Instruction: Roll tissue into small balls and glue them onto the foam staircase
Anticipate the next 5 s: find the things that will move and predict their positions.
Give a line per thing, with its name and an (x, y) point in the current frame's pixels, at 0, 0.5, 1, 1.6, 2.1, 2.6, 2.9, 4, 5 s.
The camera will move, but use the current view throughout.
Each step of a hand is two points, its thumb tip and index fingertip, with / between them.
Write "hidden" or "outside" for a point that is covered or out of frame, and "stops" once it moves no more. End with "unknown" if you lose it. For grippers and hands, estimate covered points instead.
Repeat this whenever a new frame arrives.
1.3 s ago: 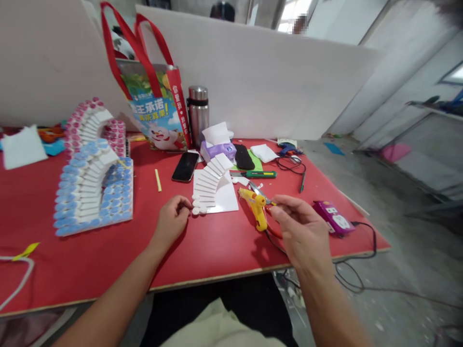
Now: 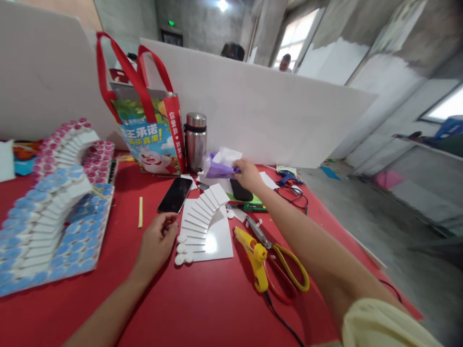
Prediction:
purple tissue pack: (220, 168) (272, 192) stops
yellow hot glue gun: (255, 255) (255, 255) (255, 255) (255, 255) (255, 255) (255, 255) (255, 255) (291, 208) (253, 219)
small white tissue ball: hidden hidden hidden hidden hidden hidden hidden (241, 221) (223, 232)
left hand: (178, 221)/(177, 218) (178, 220)/(177, 217) (199, 267)/(187, 211) (199, 255)/(189, 210) (203, 248)/(191, 210) (204, 248)/(188, 205) (212, 227)/(218, 221) (241, 225)/(241, 224) (226, 238)/(223, 226)
right hand: (234, 174)/(232, 171) (281, 198)/(284, 190) (262, 211)/(261, 206) (231, 195)/(231, 192) (235, 188)/(237, 186) (268, 210)/(268, 213) (271, 256)/(268, 253) (279, 209)/(270, 207) (239, 223)/(239, 221)

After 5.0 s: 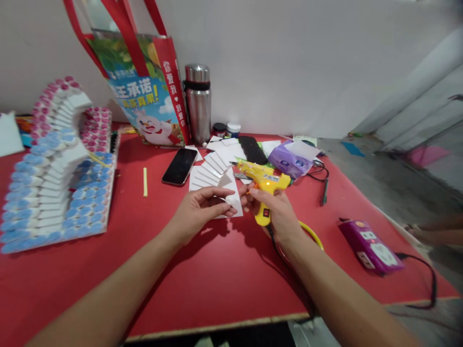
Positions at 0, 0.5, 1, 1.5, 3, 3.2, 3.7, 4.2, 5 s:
yellow hot glue gun: (265, 184) (253, 191) (281, 181) (270, 191) (269, 191) (269, 190) (271, 186) (264, 210) (260, 218)
small white tissue ball: (230, 200) (228, 200) (221, 189) (216, 186) (219, 188) (217, 185) (193, 169) (211, 187) (196, 199)
left hand: (233, 206)/(231, 194) (236, 207)/(236, 192) (222, 193)/(222, 183) (217, 189)/(217, 182) (220, 191)/(219, 184) (217, 189)/(215, 182) (197, 172)/(192, 166) (215, 192)/(215, 182) (204, 196)/(209, 191)
right hand: (249, 189)/(249, 188) (231, 203)/(237, 201) (266, 185)/(261, 189) (254, 200)/(254, 215) (252, 199)/(260, 217) (251, 199)/(259, 216) (257, 186)/(253, 194) (251, 211)/(254, 220) (252, 228)/(266, 200)

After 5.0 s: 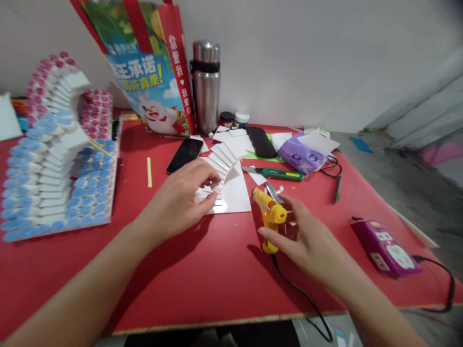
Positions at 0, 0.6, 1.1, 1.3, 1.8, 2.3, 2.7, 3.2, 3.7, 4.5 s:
small white tissue ball: (205, 193) (195, 190) (196, 191) (197, 190) (199, 184) stops
left hand: (213, 190)/(219, 185) (197, 195)/(201, 171) (199, 205)/(208, 164) (197, 204)/(205, 161) (193, 185)/(194, 184) (195, 187)/(197, 189) (196, 187)/(197, 190) (196, 187)/(196, 192) (198, 176)/(198, 189) (198, 179)/(198, 187)
right hand: (263, 225)/(277, 196) (206, 186)/(191, 189) (206, 198)/(197, 207) (208, 196)/(201, 199) (205, 178)/(199, 177) (205, 182)/(200, 184) (202, 184)/(201, 186) (203, 183)/(200, 185) (225, 225)/(214, 222) (205, 187)/(202, 186)

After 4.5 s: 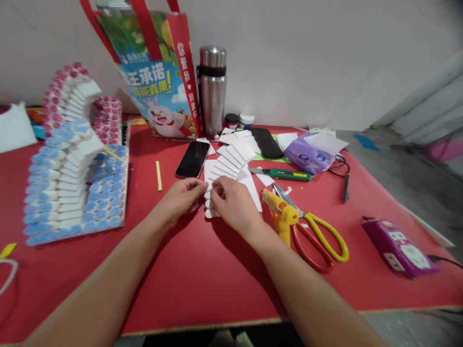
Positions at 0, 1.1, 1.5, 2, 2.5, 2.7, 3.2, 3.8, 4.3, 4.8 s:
left hand: (208, 182)/(207, 190) (213, 184)/(209, 192) (216, 184)/(209, 192) (208, 180)/(205, 193) (212, 184)/(208, 193) (212, 183)/(208, 193) (212, 183)/(208, 191) (211, 187)/(209, 200) (210, 187)/(205, 202) (209, 187)/(205, 202)
right hand: (215, 190)/(211, 189) (211, 196)/(208, 196) (210, 196)/(207, 199) (222, 191)/(215, 188) (214, 196)/(208, 191) (217, 196)/(211, 189) (234, 196)/(235, 182) (219, 199)/(214, 196) stops

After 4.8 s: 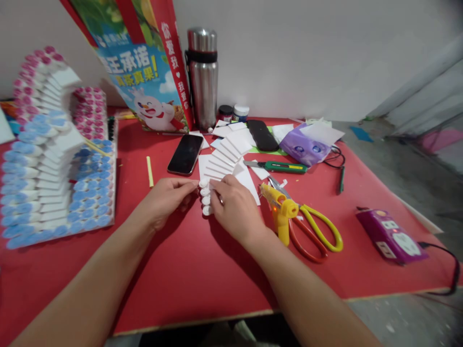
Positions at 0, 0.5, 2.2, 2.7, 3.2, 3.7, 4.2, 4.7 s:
white foam staircase: (226, 170) (226, 170) (220, 172) (214, 173) (205, 177) (200, 190) (197, 156) (197, 167)
smartphone: (186, 154) (186, 154) (189, 149) (186, 151) (165, 148) (248, 107) (241, 130) (240, 133)
left hand: (202, 182)/(198, 197) (204, 178)/(200, 192) (194, 170)/(180, 165) (187, 166)/(176, 163) (158, 152)/(161, 161) (251, 125)/(243, 131) (251, 149)/(231, 125) (225, 180)/(194, 127)
right hand: (213, 191)/(208, 191) (232, 188)/(233, 185) (225, 192)/(225, 176) (219, 192)/(218, 178) (214, 197)/(212, 181) (203, 204)/(201, 184) (193, 211)/(189, 203) (200, 209)/(198, 186)

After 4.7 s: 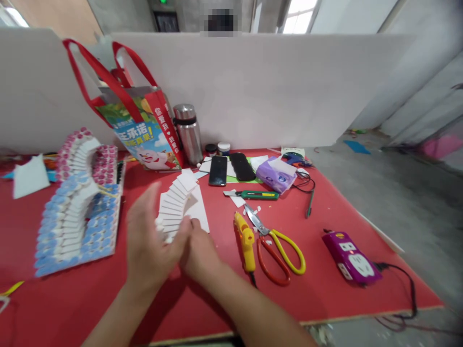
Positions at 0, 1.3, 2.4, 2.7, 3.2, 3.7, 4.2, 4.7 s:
yellow hot glue gun: (245, 237) (245, 237) (318, 230) (311, 220) (307, 220) stops
red and yellow scissors: (271, 243) (271, 243) (271, 243) (271, 243) (271, 240) (275, 251) (311, 264) (374, 265)
left hand: (190, 218)/(166, 186) (183, 243)/(173, 216) (215, 238)/(222, 228) (215, 238)/(223, 229) (216, 240)/(225, 232) (231, 243)/(236, 228) (269, 226)/(263, 206) outside
right hand: (181, 239)/(182, 218) (255, 258)/(258, 255) (314, 244)/(327, 255) (307, 234)/(318, 240) (279, 259)/(284, 245) (279, 264)/(280, 262) (291, 261)/(295, 278) (351, 262)/(340, 272)

